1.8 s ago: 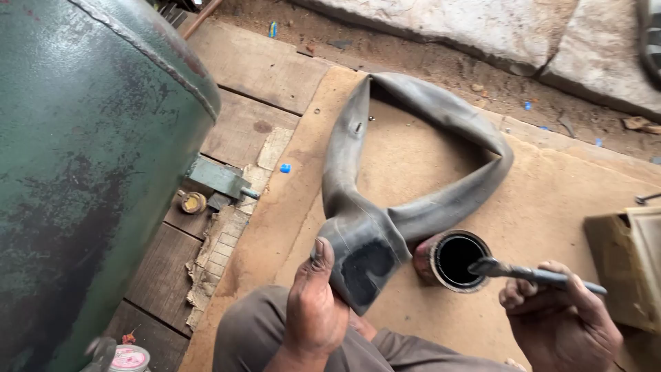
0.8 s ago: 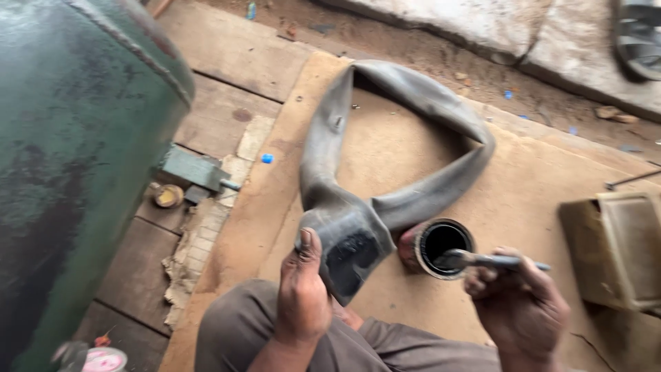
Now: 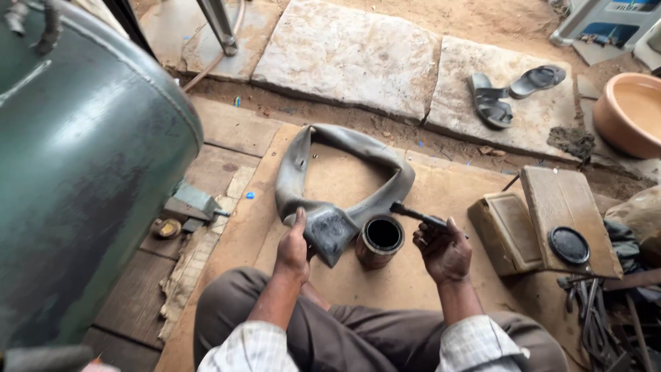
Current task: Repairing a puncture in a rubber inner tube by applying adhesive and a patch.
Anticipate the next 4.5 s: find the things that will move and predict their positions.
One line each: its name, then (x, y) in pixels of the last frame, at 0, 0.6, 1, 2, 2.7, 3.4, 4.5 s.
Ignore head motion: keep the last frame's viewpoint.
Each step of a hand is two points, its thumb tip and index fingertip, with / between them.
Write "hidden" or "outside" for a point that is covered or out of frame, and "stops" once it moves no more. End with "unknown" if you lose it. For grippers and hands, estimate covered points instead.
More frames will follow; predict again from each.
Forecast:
grey rubber inner tube: (377, 203) (373, 198) (356, 205) (368, 200) (377, 200) (367, 199) (364, 196)
dark-handled glue brush: (426, 218) (426, 219) (401, 231) (354, 217) stops
round tin lid: (569, 245) (569, 245) (569, 245) (569, 245) (557, 226) (387, 222) (377, 220)
left hand: (300, 210)/(318, 213) (299, 203)/(317, 206) (259, 194)/(277, 190) (264, 194)/(282, 184) (280, 200)/(293, 195) (275, 198)/(292, 194) (271, 201)/(287, 199)
right hand: (453, 219)/(432, 218) (453, 235)/(432, 221) (408, 251)/(401, 242) (504, 219)/(515, 212) (531, 233)/(601, 221) (380, 241)/(405, 216) (382, 149)/(402, 108)

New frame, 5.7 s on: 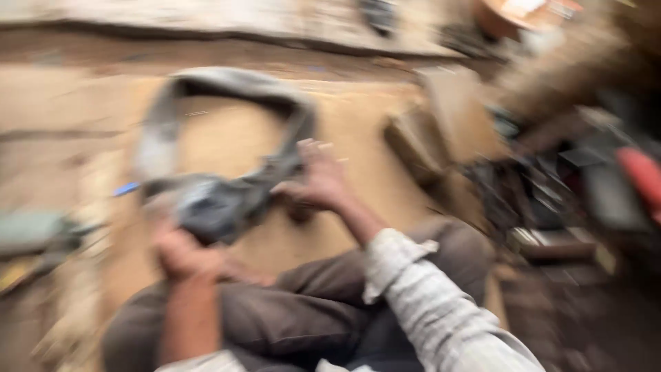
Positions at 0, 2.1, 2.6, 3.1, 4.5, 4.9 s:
grey rubber inner tube: (274, 170) hidden hidden hidden (275, 164) (273, 156)
red adhesive tin: (304, 202) (567, 160) (557, 173) stops
tan plastic hinged box: (415, 143) (415, 143) (415, 143) (415, 143) (356, 168) (353, 168)
right hand: (278, 190)/(306, 141) (575, 162)/(569, 178) (500, 205)/(501, 205) (459, 186)/(459, 182) (406, 133)/(419, 119) (361, 176)/(360, 172)

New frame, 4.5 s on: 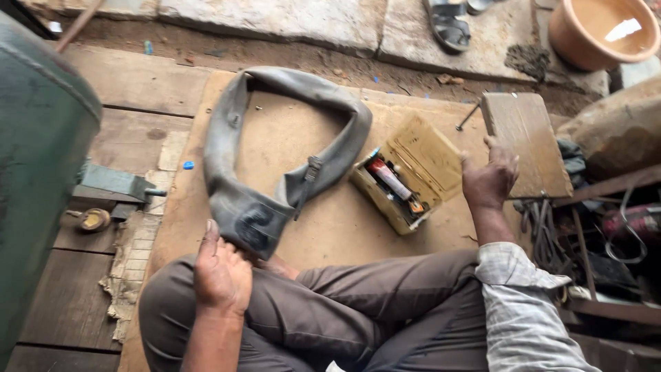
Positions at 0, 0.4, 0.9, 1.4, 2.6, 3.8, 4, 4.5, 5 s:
dark-handled glue brush: (307, 184) (307, 184) (307, 184) (307, 184) (307, 184) (460, 144) (438, 162) (452, 176) (357, 165)
black rubber patch strip with white backing: hidden hidden hidden hidden (285, 170) (342, 191) (372, 206) (325, 160) (319, 165)
left hand: (208, 222)/(235, 210) (213, 235)/(197, 222) outside/(462, 337) (357, 202)/(379, 179) (272, 152)/(278, 155) (344, 195)/(340, 193) (369, 214)/(364, 210) (319, 150)/(318, 149) (311, 153)/(308, 150)
right hand: (458, 158)/(475, 146) (405, 192)/(403, 188) (398, 188)/(398, 178) (405, 179)/(402, 182) (316, 177)/(320, 175) (475, 172)/(475, 160) (466, 173)/(462, 164) (481, 164)/(468, 167) (354, 162)/(352, 156)

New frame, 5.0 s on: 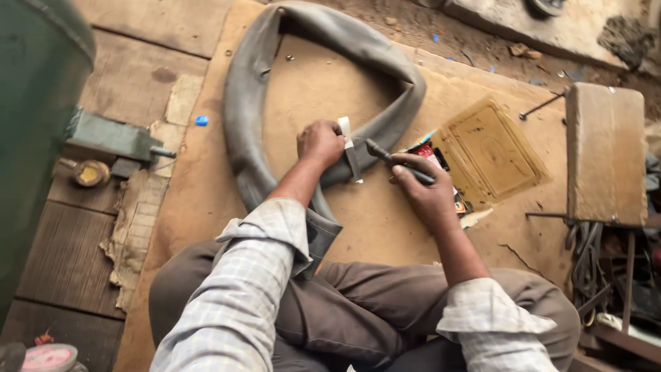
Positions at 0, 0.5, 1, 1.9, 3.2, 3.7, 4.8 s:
dark-handled glue brush: (398, 163) (354, 143) (352, 152) (590, 238) (558, 285) (547, 282) (541, 202)
small wooden stool: (606, 155) (606, 155) (606, 155) (606, 155) (524, 170) (461, 177) (477, 170)
black rubber patch strip with white backing: (350, 152) (345, 148) (344, 144) (350, 112) (380, 224) (361, 207) (431, 167)
left hand: (343, 136)/(340, 131) (338, 134)/(335, 130) (337, 133)/(334, 128) (350, 117)/(346, 118) (376, 223)/(380, 226) (359, 209)/(362, 211) (433, 153)/(422, 147)
right hand: (401, 168)/(398, 158) (361, 147)/(362, 142) (363, 151)/(362, 148) (588, 206)/(578, 198) (546, 228)/(545, 237) (507, 236)/(502, 242) (493, 180)/(499, 178)

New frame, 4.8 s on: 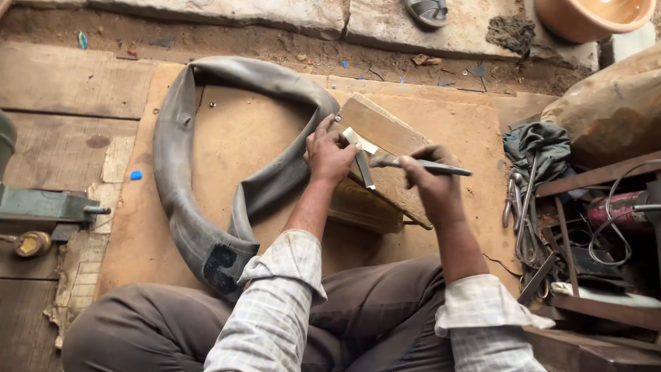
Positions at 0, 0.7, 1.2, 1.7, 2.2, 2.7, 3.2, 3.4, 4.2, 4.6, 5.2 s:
dark-handled glue brush: (421, 165) (389, 162) (383, 163) (393, 173) (408, 188) (393, 149) (401, 134) (390, 146) (397, 147) (389, 151) (398, 185)
right hand: (405, 160)/(413, 157) (372, 159)/(376, 155) (374, 160)/(374, 159) (375, 168)/(379, 170) (389, 183)/(393, 186) (379, 154)/(379, 145) (388, 139)/(388, 140) (375, 146)/(375, 142) (382, 147)/(384, 144) (378, 150)/(380, 146) (384, 183)/(384, 177)

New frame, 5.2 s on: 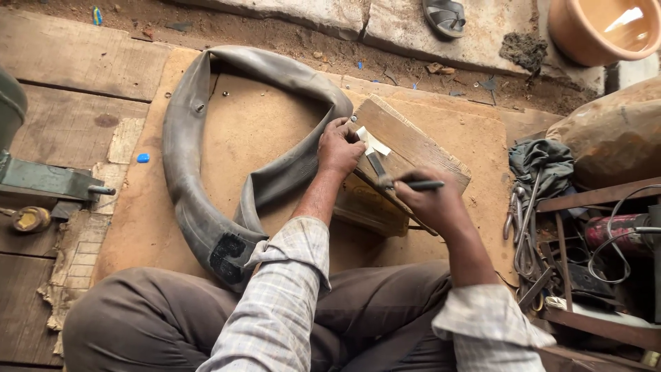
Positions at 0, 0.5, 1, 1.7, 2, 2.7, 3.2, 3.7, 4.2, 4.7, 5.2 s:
dark-handled glue brush: (411, 185) (415, 188) (425, 177) (422, 179) (433, 176) (400, 169) (414, 185) (425, 187) (415, 182) (453, 162) (453, 158)
left hand: (364, 143)/(358, 143) (363, 144)/(358, 143) (364, 144)/(358, 143) (363, 143)/(358, 142) (362, 144)/(358, 141) (363, 144)/(357, 143) (362, 145)/(358, 143) (362, 146)/(358, 144) (364, 145)/(356, 143) (357, 156)/(349, 158) (360, 177)/(357, 156)
right hand: (398, 181)/(398, 176) (403, 184)/(402, 179) (406, 184)/(406, 180) (412, 185)/(408, 177) (412, 183)/(409, 177) (388, 168)/(388, 160) (401, 185)/(399, 179) (409, 193)/(404, 186) (404, 186)/(402, 178) (440, 158)/(440, 149) (440, 162)/(445, 148)

